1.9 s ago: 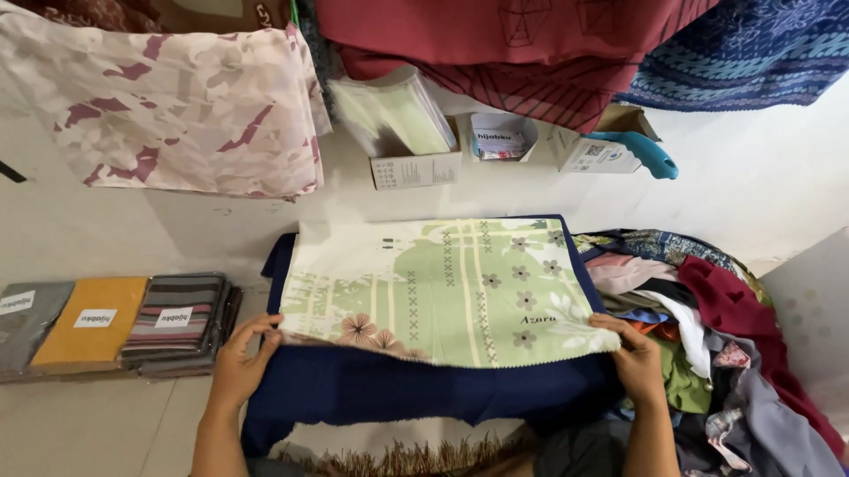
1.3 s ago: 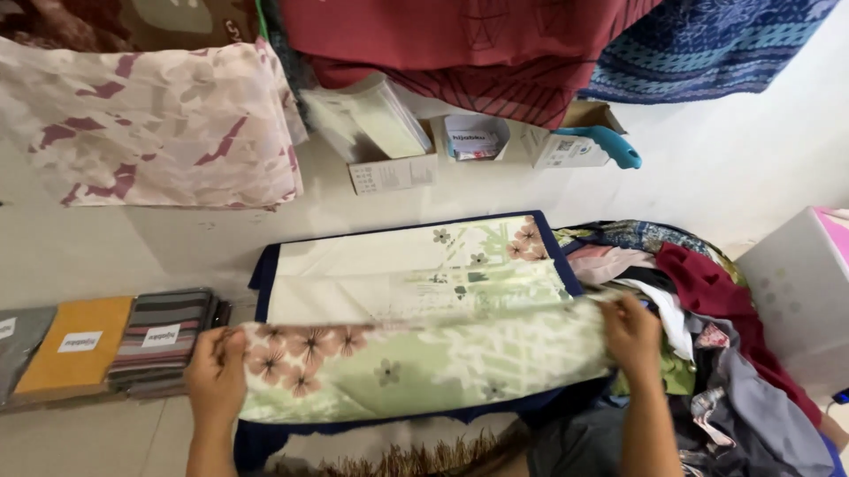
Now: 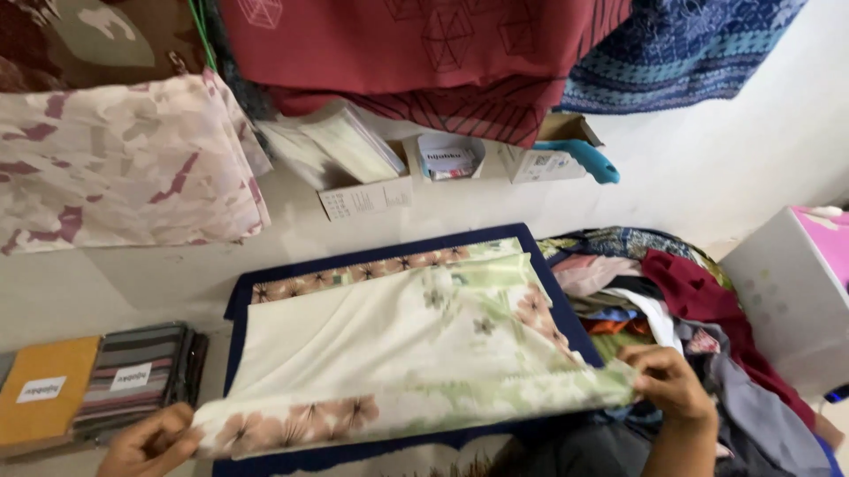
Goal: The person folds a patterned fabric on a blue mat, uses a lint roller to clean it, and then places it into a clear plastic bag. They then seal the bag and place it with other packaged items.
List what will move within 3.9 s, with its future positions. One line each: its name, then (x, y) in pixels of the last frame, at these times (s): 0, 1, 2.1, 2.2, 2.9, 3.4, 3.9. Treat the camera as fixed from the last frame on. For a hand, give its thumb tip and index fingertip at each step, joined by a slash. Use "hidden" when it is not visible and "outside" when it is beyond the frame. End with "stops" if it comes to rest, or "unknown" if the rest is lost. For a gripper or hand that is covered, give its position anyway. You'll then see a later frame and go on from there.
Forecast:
green and cream floral fabric: (411, 351) (406, 343) (397, 340) (401, 347) (424, 342) stops
left hand: (195, 444)/(184, 452) (263, 296)/(258, 300) (255, 294)/(246, 308) (255, 303)/(251, 311) (261, 308)/(260, 308) (263, 306)/(251, 303) (262, 302)/(258, 307)
right hand: (632, 382)/(637, 395) (525, 254)/(529, 256) (520, 248)/(525, 252) (519, 251)/(524, 256) (527, 250)/(535, 255) (524, 253)/(529, 247) (538, 257)/(536, 258)

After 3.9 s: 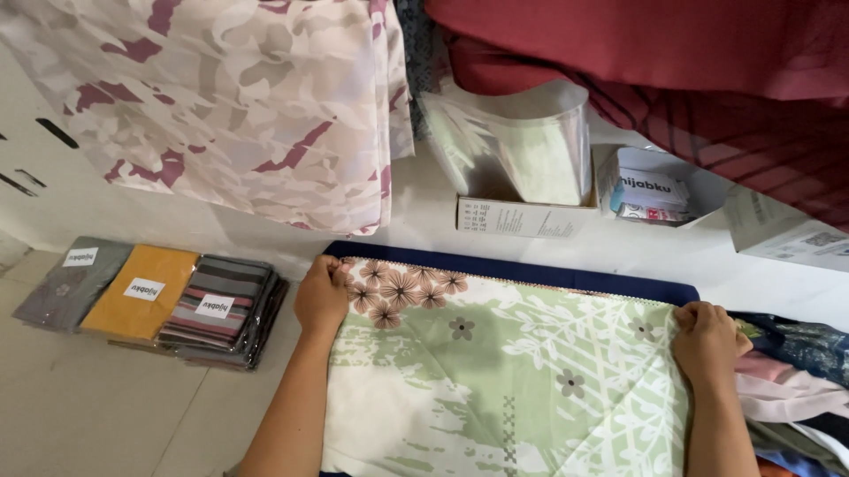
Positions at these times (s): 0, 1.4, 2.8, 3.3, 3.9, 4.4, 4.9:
green and cream floral fabric: (507, 382) (490, 370) hidden outside (514, 412) (495, 399) (500, 416)
right hand: (687, 318)/(682, 316) (677, 309)/(693, 302) unknown

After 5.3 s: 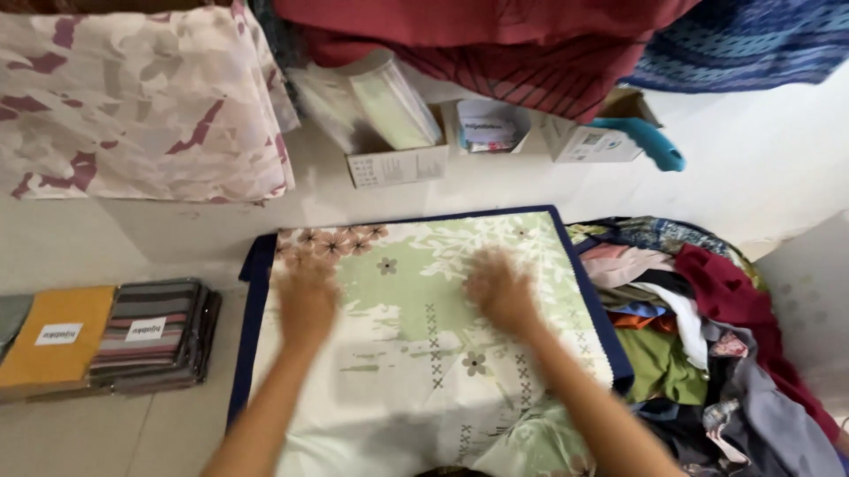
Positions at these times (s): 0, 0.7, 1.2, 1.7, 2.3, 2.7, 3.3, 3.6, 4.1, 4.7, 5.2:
green and cream floral fabric: (431, 342) (443, 350) (448, 343) (454, 359) (445, 355) (443, 342) (452, 331) (437, 331) (433, 328) (437, 322) (441, 362)
left hand: (332, 288)/(324, 264) (261, 381)/(248, 405) (301, 454)/(289, 445) (270, 440)/(270, 437) (355, 413)/(342, 383) (307, 395)/(283, 367) (358, 273)/(347, 252) (303, 250)/(303, 248) (300, 246)/(298, 237) (286, 230)/(268, 215) (262, 361)/(260, 357)
right hand: (463, 280)/(470, 240) (664, 372)/(654, 381) (598, 425)/(599, 413) (621, 409)/(625, 409) (526, 396)/(546, 360) (571, 364)/(581, 329) (481, 272)/(476, 249) (538, 220)/(538, 210) (542, 229)/(539, 214) (544, 224)/(544, 196) (621, 317)/(605, 308)

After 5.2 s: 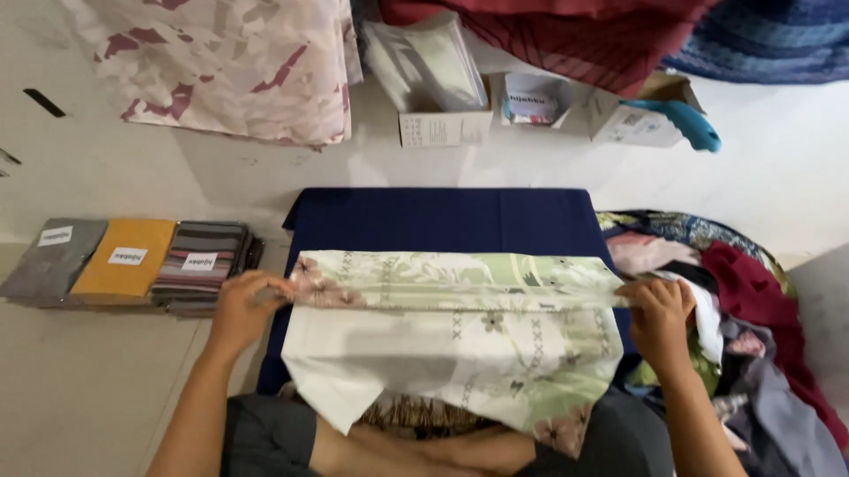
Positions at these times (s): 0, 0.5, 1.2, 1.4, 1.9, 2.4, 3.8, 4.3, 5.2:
green and cream floral fabric: (454, 325) (456, 346) (459, 347) (459, 341) (460, 359) (472, 299) (459, 288) stops
blue-handled lint roller: (670, 113) (670, 113) (670, 113) (670, 113) (670, 113) (670, 113) (670, 113) (681, 91) (401, 232)
left hand: (292, 298)/(292, 293) (297, 337)/(296, 336) (321, 271)/(324, 259) (319, 270)/(318, 264) (261, 305)/(265, 301) (279, 161)/(272, 164) (326, 258)/(317, 224) (316, 276)/(313, 249) (333, 251)/(336, 226)
right hand: (631, 306)/(616, 295) (627, 350)/(609, 348) (594, 279)/(596, 270) (593, 280)/(597, 275) (666, 321)/(665, 318) (666, 173)/(671, 181) (684, 220)/(680, 214) (697, 120)/(709, 106) (432, 230)/(414, 217)

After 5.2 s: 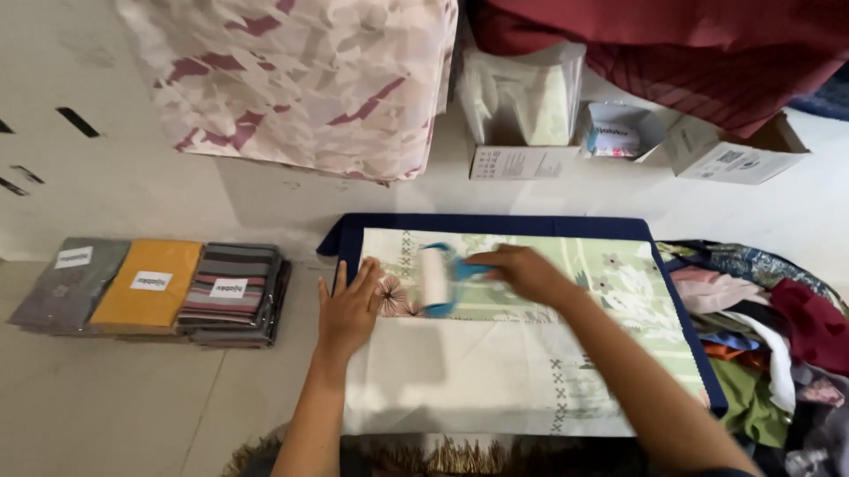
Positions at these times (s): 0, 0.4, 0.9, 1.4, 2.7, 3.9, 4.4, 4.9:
blue-handled lint roller: (451, 276) (644, 295) (564, 284) (532, 292) (454, 285) (520, 298) (668, 312) outside
right hand: (485, 276)/(467, 260) (690, 316)/(667, 284) (603, 278)/(580, 265) (570, 286)/(548, 277) (489, 280)/(467, 267) (558, 292)/(533, 277) (701, 320)/(686, 295) outside

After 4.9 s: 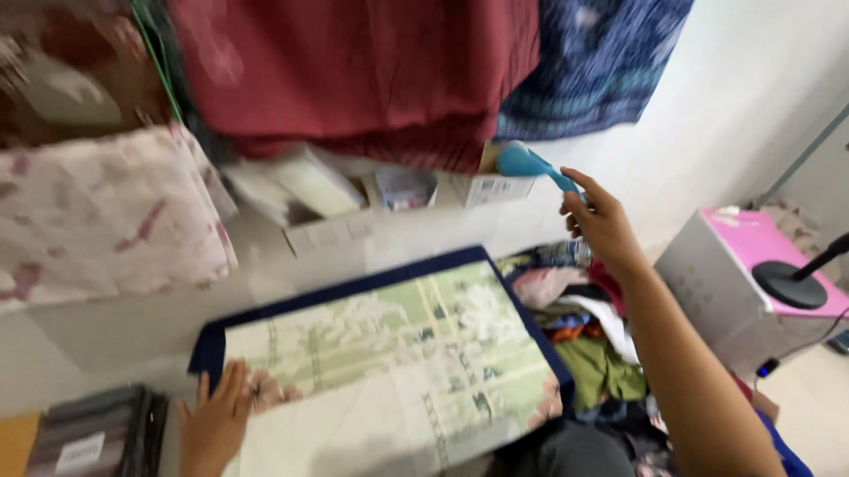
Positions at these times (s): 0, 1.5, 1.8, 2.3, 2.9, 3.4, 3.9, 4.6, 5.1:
green and cream floral fabric: (391, 378) (391, 378) (382, 371) (379, 337) (366, 346) (366, 345) (380, 345) (375, 344) (368, 299)
blue-handled lint roller: (531, 163) (504, 178) stops
left hand: (252, 391)/(240, 365) outside/(259, 476) outside (210, 340)/(217, 346) (229, 345)/(217, 361) (230, 344)/(223, 362) (231, 347)/(227, 353) (225, 338)/(225, 340) (122, 356)/(115, 344)
right hand: (567, 197)/(562, 172) (522, 423)/(499, 385) (563, 392)/(541, 378) (490, 264)/(494, 271) (479, 272)/(486, 283) (480, 274)/(487, 278) (486, 278)/(493, 278) (486, 280)/(493, 278) (543, 242)/(548, 240)

